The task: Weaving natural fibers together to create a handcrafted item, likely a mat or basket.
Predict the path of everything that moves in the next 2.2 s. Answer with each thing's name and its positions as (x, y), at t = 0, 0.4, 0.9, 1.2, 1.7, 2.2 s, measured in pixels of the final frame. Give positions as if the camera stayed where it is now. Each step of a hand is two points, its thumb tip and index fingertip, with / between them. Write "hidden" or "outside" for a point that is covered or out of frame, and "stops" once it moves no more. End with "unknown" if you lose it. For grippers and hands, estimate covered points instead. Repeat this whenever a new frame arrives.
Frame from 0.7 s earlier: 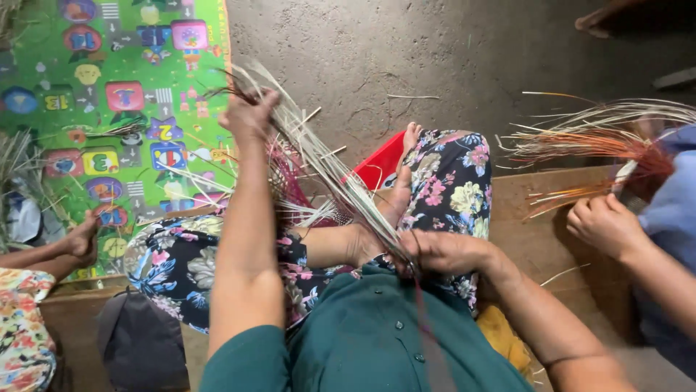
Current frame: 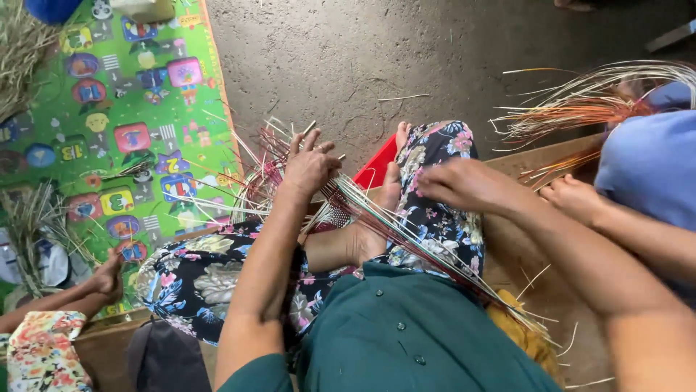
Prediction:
partly woven pink and white fiber piece with long loose strands: (332, 196) (320, 193) (306, 191) (309, 191) (313, 196) (316, 196)
left hand: (332, 165)/(334, 161) (314, 167)/(310, 166) (319, 171)/(315, 164) (339, 180)/(331, 177) (342, 182)/(335, 180) (330, 176)/(321, 177)
right hand: (423, 200)/(434, 203) (335, 174)/(331, 173) (387, 86)/(388, 85) (366, 134)/(380, 136) (339, 168)/(340, 171) (335, 170)/(343, 181)

